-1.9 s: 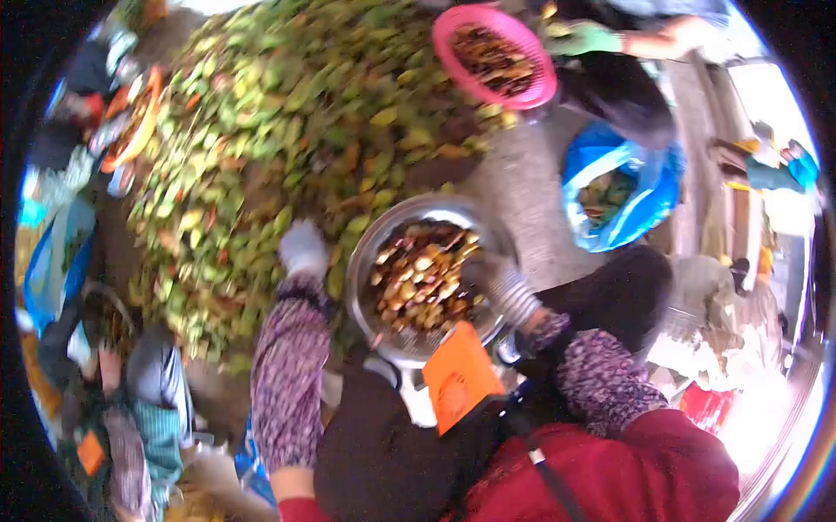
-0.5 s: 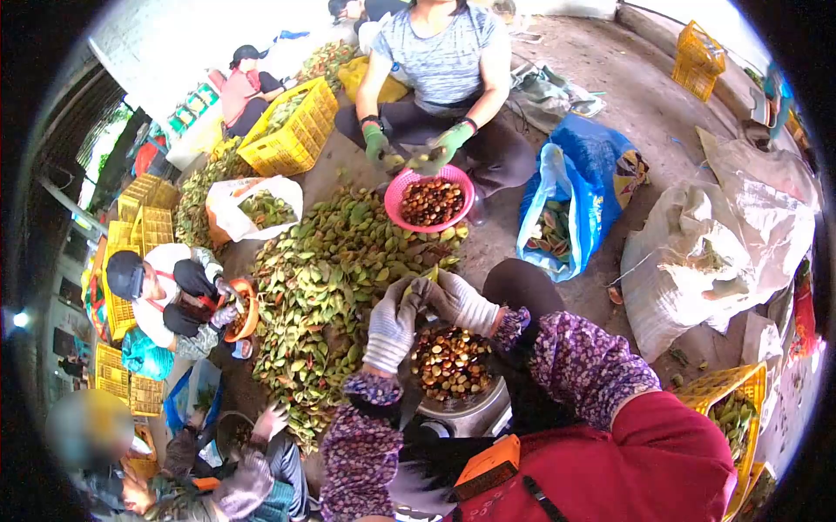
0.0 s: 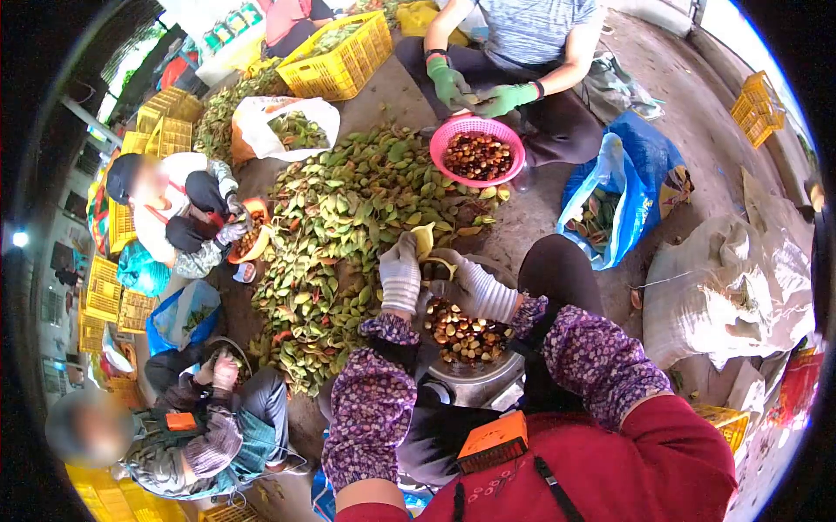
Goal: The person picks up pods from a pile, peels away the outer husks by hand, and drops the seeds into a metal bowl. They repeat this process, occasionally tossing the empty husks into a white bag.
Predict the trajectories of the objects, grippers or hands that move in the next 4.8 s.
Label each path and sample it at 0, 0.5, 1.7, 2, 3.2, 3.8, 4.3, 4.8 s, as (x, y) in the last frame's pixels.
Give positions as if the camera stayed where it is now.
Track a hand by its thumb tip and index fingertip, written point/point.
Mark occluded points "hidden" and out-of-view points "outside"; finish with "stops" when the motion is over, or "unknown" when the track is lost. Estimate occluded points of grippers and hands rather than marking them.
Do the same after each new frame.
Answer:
blue and white woven sack: (327, 496) (327, 496) (327, 496) (327, 496) (364, 476) (321, 421) stops
green pod: hidden hidden hidden hidden hidden hidden (356, 324) (405, 314)
left hand: (406, 230)/(418, 243) (416, 267)/(417, 279) (431, 289)/(423, 281) (430, 289)/(425, 281) (390, 422)/(384, 422) (369, 318)/(365, 310) (365, 329)/(358, 322) (400, 316)/(408, 313)
right hand: (432, 260)/(425, 256) (426, 259)/(415, 258) (379, 322)/(378, 318) (387, 317)/(385, 311) (458, 293)/(463, 290) (465, 284)/(471, 287) (422, 301)/(423, 305) (403, 308)/(406, 306)

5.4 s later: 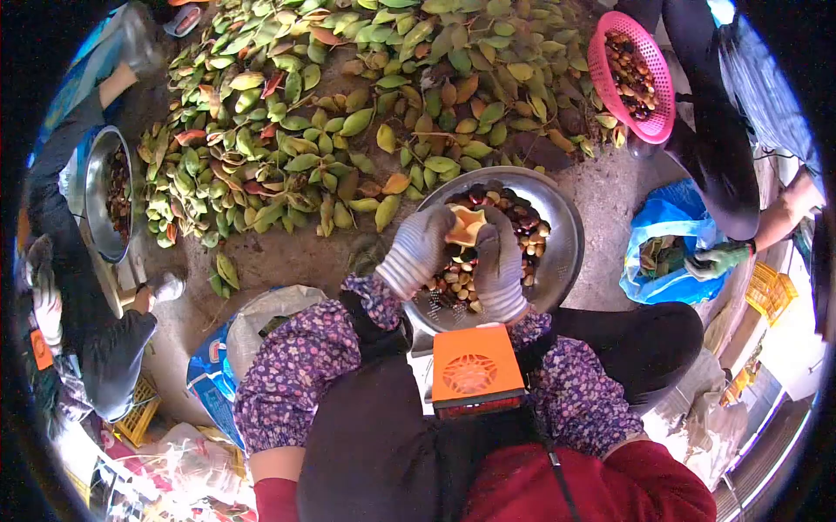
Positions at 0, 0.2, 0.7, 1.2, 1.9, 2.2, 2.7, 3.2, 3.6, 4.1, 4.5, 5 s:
green pod: (464, 226) (449, 224) (471, 232) (432, 234) hidden hidden hidden hidden hidden hidden hidden hidden
yellow-green pod with stem: hidden hidden hidden hidden hidden hidden hidden (240, 202) (401, 217) (414, 220) (439, 235) (444, 224)
left hand: (452, 222)/(451, 216) (437, 216)/(435, 210) (462, 252)/(463, 231) (416, 196)/(427, 193) (352, 199)/(328, 177) (264, 207)/(262, 204) (242, 191)/(221, 203) (248, 201)/(229, 207) (401, 233)/(388, 204) (414, 235)/(406, 212) (431, 227)/(434, 218) (430, 212)/(424, 216)
right hand: (484, 233)/(484, 213) (471, 235)/(473, 214) (483, 225)/(449, 223) (467, 233)/(450, 245) (451, 239)/(445, 234) (458, 235)/(455, 234) (454, 242)/(450, 245) (448, 240)/(446, 245) (429, 238)/(434, 220) (441, 235)/(440, 222) (449, 234)/(448, 235) (456, 230)/(470, 214)

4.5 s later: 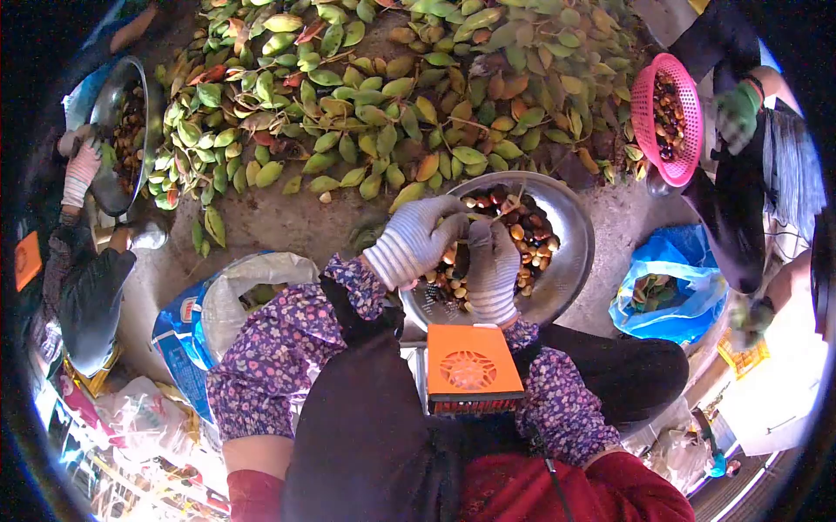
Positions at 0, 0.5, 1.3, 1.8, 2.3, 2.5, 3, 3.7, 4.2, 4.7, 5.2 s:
green pod: hidden hidden hidden (356, 206) (398, 231) (439, 233) (457, 213) (463, 217) (447, 232) (343, 268) hidden
left hand: (462, 220)/(464, 211) (461, 203)/(449, 205) (400, 169)/(402, 131) (375, 197)/(372, 195) (417, 234)/(414, 222) (440, 236)/(438, 225) (447, 217)/(452, 203) (457, 222)/(447, 231) (448, 245)/(437, 240) (335, 262)/(337, 255) (276, 314)/(268, 315)
right hand: (474, 231)/(470, 231) (480, 227)/(497, 214) (506, 246)/(504, 241) (472, 242)/(485, 219) (450, 239)/(466, 216) (449, 244)/(449, 218) (461, 226)/(453, 223) (456, 244)/(465, 222) (453, 245)/(452, 237) (449, 244)/(443, 239) (486, 232)/(490, 220)

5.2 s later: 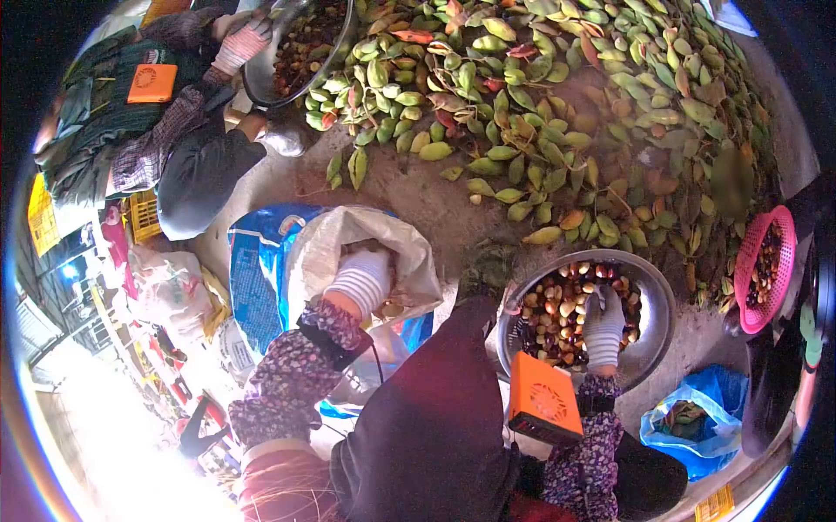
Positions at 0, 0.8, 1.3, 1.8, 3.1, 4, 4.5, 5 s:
long green pod: hidden (394, 140) (621, 277) (606, 279) (619, 307) (619, 305) (579, 278) (576, 293)
left hand: (387, 274)/(377, 270) (408, 135)/(393, 140) (612, 277)/(612, 263) (595, 246)/(585, 256) (614, 322)/(630, 294) (616, 303)/(631, 288) (595, 248)/(606, 240) (601, 267)/(611, 261)
right hand: (594, 297)/(601, 289) (603, 292)/(605, 285) (643, 285)/(628, 280) (608, 297)/(618, 279) (579, 307)/(592, 276) (595, 306)/(579, 291) (591, 300)/(597, 291) (549, 303)/(560, 286)

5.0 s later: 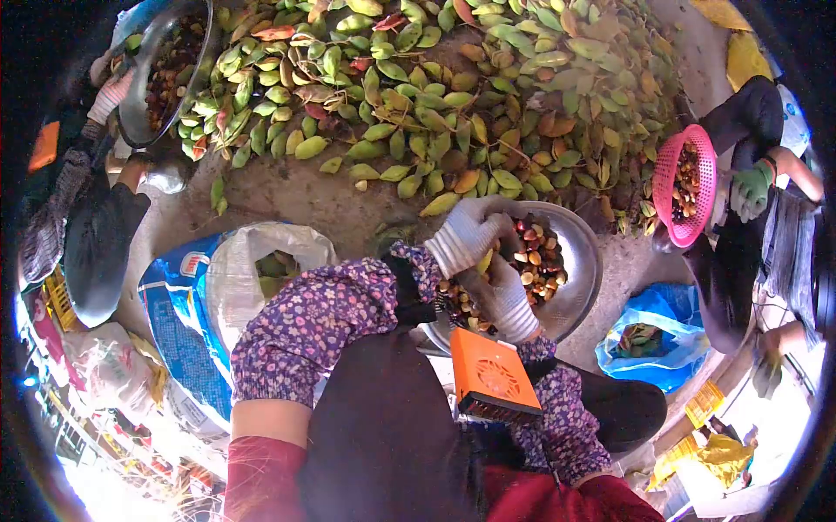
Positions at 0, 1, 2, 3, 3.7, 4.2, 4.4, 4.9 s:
long green pod: (487, 256) (511, 237) hidden hidden hidden hidden hidden hidden
small green pod: hidden hidden (413, 194) (504, 238) (508, 250) (487, 224) (468, 210) hidden
left hand: (507, 224)/(517, 215) (511, 217)/(511, 208) (419, 195)/(408, 180) (498, 241)/(494, 226) (514, 265)/(525, 245) (499, 232)/(489, 219) (477, 218)/(471, 202) (332, 105)/(332, 96)
right hand: (462, 273)/(469, 252) (504, 254)/(496, 240) (473, 246)/(482, 229) (510, 252)/(515, 236) (518, 250)/(512, 238) (497, 258)/(493, 233) (485, 252)/(486, 231) (501, 251)/(500, 242)

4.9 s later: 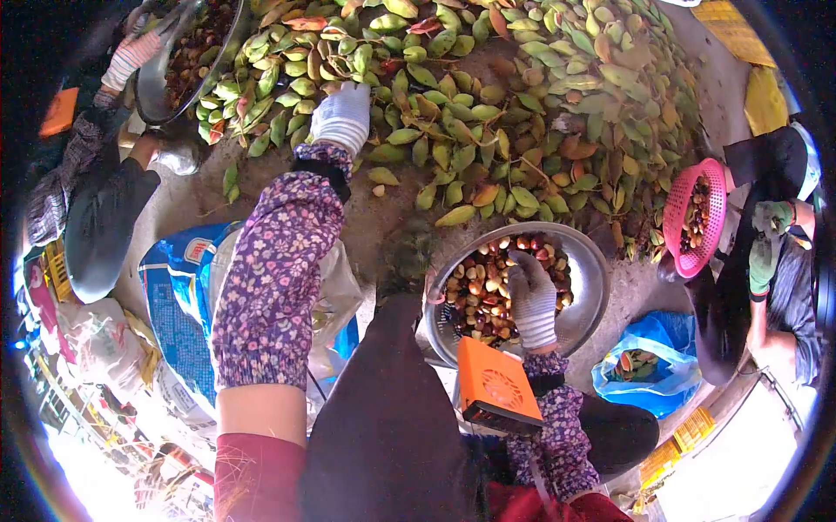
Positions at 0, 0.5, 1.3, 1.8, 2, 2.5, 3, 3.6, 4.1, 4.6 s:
blue and white woven sack: (206, 298) (206, 298) (206, 298) (206, 298) (206, 298) (206, 298) (206, 298) (248, 305) (244, 299) (222, 315)
sprig of green pods: hidden (369, 118) (470, 260) (481, 258) (502, 251) (495, 265) (492, 260) hidden hidden hidden
left hand: (360, 104)/(360, 94) (381, 122)/(372, 110) (488, 239)/(493, 232) (499, 243)/(501, 233) (499, 252)/(503, 235) (486, 272)/(505, 245) (482, 275)/(500, 250) (253, 261)/(247, 258) (312, 271)/(280, 269) (237, 272)/(236, 286)
right hand: (515, 269)/(514, 260) (510, 266)/(507, 256) (496, 250)/(500, 238) (500, 245)/(501, 236) (514, 244)/(505, 240) (496, 256)/(491, 253) (493, 266)/(487, 243) (527, 270)/(531, 256) (527, 264)/(533, 252) (534, 268)/(541, 255)

